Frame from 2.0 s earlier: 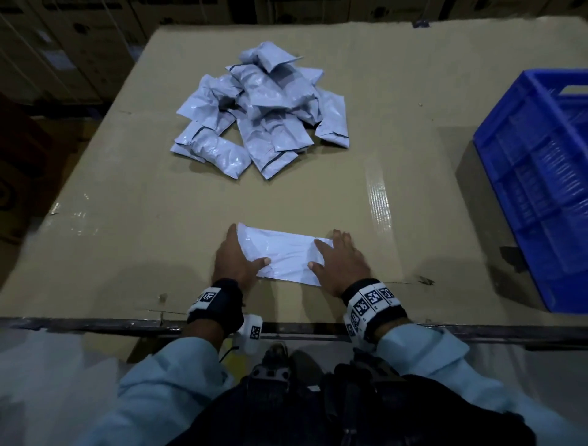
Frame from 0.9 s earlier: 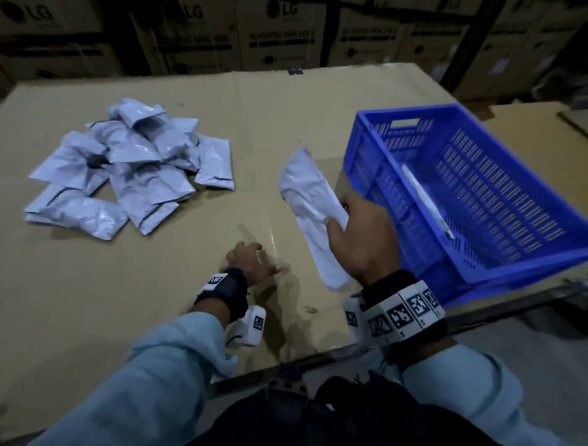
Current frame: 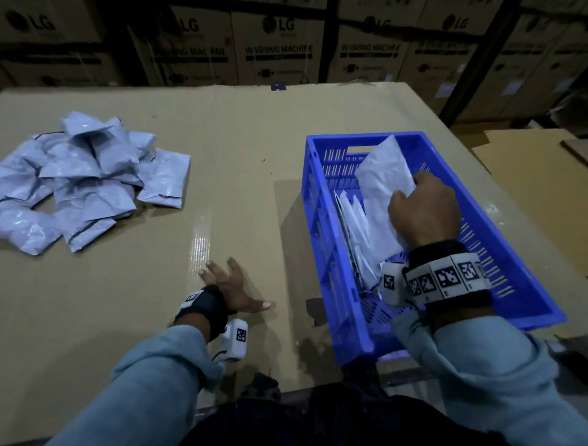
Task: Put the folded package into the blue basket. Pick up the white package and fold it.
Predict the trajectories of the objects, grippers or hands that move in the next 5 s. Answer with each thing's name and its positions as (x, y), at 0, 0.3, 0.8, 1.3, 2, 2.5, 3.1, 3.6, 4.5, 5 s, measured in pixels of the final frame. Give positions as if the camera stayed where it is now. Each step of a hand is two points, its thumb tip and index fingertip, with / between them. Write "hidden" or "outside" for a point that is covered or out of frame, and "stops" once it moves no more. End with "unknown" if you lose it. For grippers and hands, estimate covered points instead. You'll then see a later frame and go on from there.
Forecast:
white plastic package: (384, 195) (406, 200) (373, 234) (369, 236) (372, 237) (371, 236) (371, 236) hidden hidden hidden
white plastic package: (23, 227) (23, 227) (23, 227) (23, 227) (23, 227) (23, 227) (23, 227) (23, 227) (29, 224) (28, 240)
left hand: (271, 304)/(226, 259) (268, 301)/(222, 259) (269, 296)/(223, 258) (270, 297)/(222, 259) (269, 299)/(224, 257) (244, 287)/(223, 264) (128, 299)/(121, 289) outside outside outside
right hand: (400, 191)/(410, 194) (418, 202)/(426, 202) (372, 235)/(379, 231) (371, 234)/(371, 234) (372, 224)/(376, 232) (371, 200)/(375, 202) (173, 216)/(188, 211) (22, 268)/(39, 261) (6, 269)/(9, 248) (12, 274)/(21, 265)

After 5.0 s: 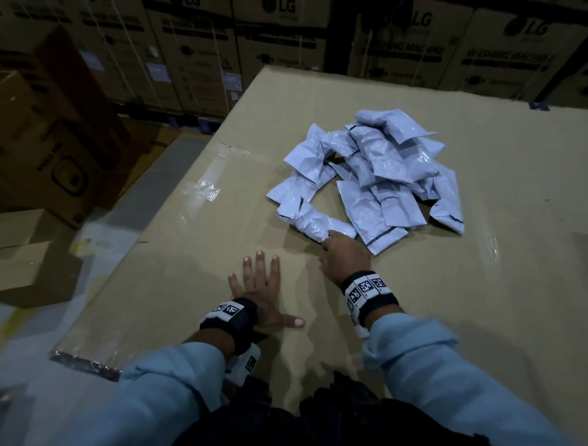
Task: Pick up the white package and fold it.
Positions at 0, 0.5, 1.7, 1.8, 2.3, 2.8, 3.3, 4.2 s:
white plastic package: (316, 223) (339, 283) (375, 363) stops
left hand: (305, 324)/(273, 258) (282, 298)/(262, 271) (372, 392)/(371, 348) (376, 391)/(370, 347) (371, 387)/(378, 351) (371, 392)/(372, 352) (385, 384)/(376, 342) (380, 378)/(368, 331)
right hand: (323, 259)/(326, 251) (381, 324)/(365, 303) (392, 401)/(401, 361) (393, 401)/(402, 360) (388, 402)/(396, 362) (402, 408)/(408, 366) (402, 411)/(400, 358) (405, 408)/(399, 361)

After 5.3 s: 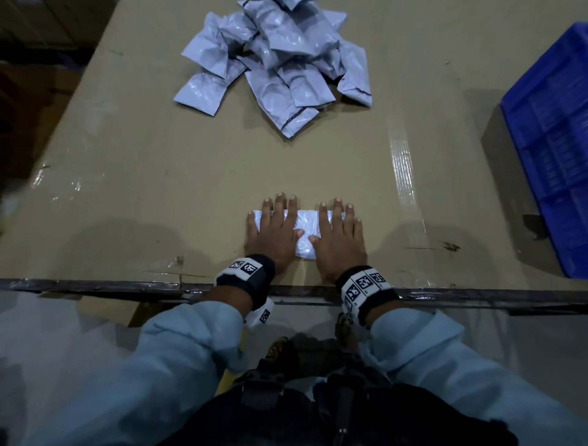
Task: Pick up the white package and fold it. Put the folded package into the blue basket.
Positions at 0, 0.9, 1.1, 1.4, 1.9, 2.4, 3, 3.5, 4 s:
white plastic package: (305, 232) (305, 234) (302, 234) (301, 234) (302, 239) (342, 224) (568, 114) outside outside
left hand: (298, 228)/(290, 199) (303, 248)/(294, 206) (290, 249)/(296, 217) (290, 242)/(294, 214) (285, 246)/(292, 222) (303, 231)/(286, 219) (397, 214)/(392, 205) (448, 215)/(449, 184) (443, 226)/(440, 171)
right hand: (312, 234)/(326, 205) (309, 247)/(318, 204) (324, 257)/(322, 226) (314, 245)/(316, 210) (312, 235)/(323, 229) (351, 232)/(370, 235) (578, 145)/outside outside outside

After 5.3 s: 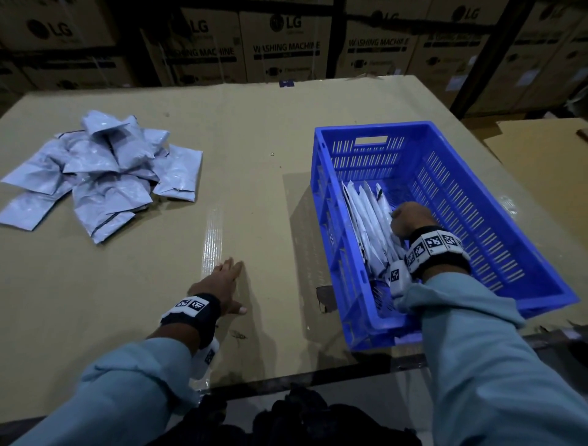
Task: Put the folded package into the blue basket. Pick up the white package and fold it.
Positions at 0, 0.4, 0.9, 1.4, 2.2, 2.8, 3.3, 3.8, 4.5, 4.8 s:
white plastic package: (97, 215) (97, 215) (97, 215) (97, 215) (97, 215) (88, 207) (80, 253) (104, 316) (99, 329) (106, 330)
left hand: (243, 311)/(239, 259) (243, 312)/(239, 259) (244, 310)/(239, 260) (215, 293)/(209, 269) (45, 299)/(40, 261) (35, 296)/(28, 264) (28, 293)/(5, 265) (73, 318)/(85, 292) (67, 335)/(74, 310) (65, 345)/(97, 312)
right hand: (400, 222)/(398, 221) (397, 230)/(399, 227) (396, 213)/(399, 216) (338, 179)/(346, 178) (86, 235)/(98, 227) (90, 229)/(95, 226) (103, 286)/(94, 283) (134, 344)/(118, 334) (98, 340)/(109, 307) (100, 347)/(114, 311)

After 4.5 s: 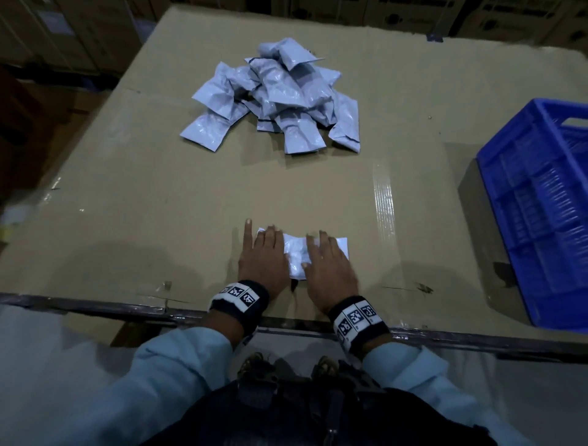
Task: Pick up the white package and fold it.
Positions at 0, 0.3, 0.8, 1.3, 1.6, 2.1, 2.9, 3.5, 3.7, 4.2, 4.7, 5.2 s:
left hand: (285, 255)/(275, 234) (282, 263)/(292, 240) (281, 265)/(292, 238) (284, 264)/(292, 240) (283, 265)/(291, 242) (283, 264)/(290, 240) (285, 264)/(283, 237) (288, 268)/(274, 237) (285, 272)/(286, 248) (284, 262)/(273, 239) (288, 260)/(278, 229) (287, 264)/(286, 236)
right hand: (308, 265)/(314, 238) (307, 271)/(312, 242) (307, 270)/(311, 242) (307, 271)/(312, 243) (307, 272)/(311, 243) (307, 271)/(311, 245) (304, 270)/(304, 245) (310, 262)/(334, 240) (309, 273)/(312, 247) (308, 263)/(329, 242) (303, 263)/(326, 239) (305, 263)/(325, 239)

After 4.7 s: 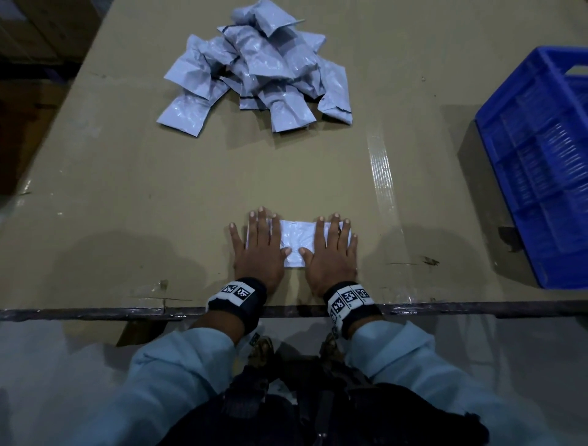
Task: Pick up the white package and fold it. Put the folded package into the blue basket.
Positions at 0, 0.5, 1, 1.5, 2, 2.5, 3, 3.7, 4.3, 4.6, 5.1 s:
white plastic package: (297, 243) (298, 243) (297, 244) (299, 245) (296, 243) (300, 245) (313, 245) (486, 152) outside outside outside
left hand: (287, 245)/(274, 214) (286, 250)/(282, 221) (287, 253)/(284, 224) (291, 256)/(292, 224) (279, 250)/(262, 217) (283, 257)/(274, 219) (289, 232)/(274, 207) (363, 211)/(356, 202) (425, 209)/(391, 188) (420, 218)/(392, 189) (419, 219)/(394, 189)
right hand: (303, 247)/(324, 220) (306, 247)/(323, 220) (306, 251)/(314, 226) (305, 250)/(312, 225) (317, 243)/(339, 224) (309, 251)/(330, 224) (328, 259)/(350, 235) (487, 176)/(501, 154) outside outside outside

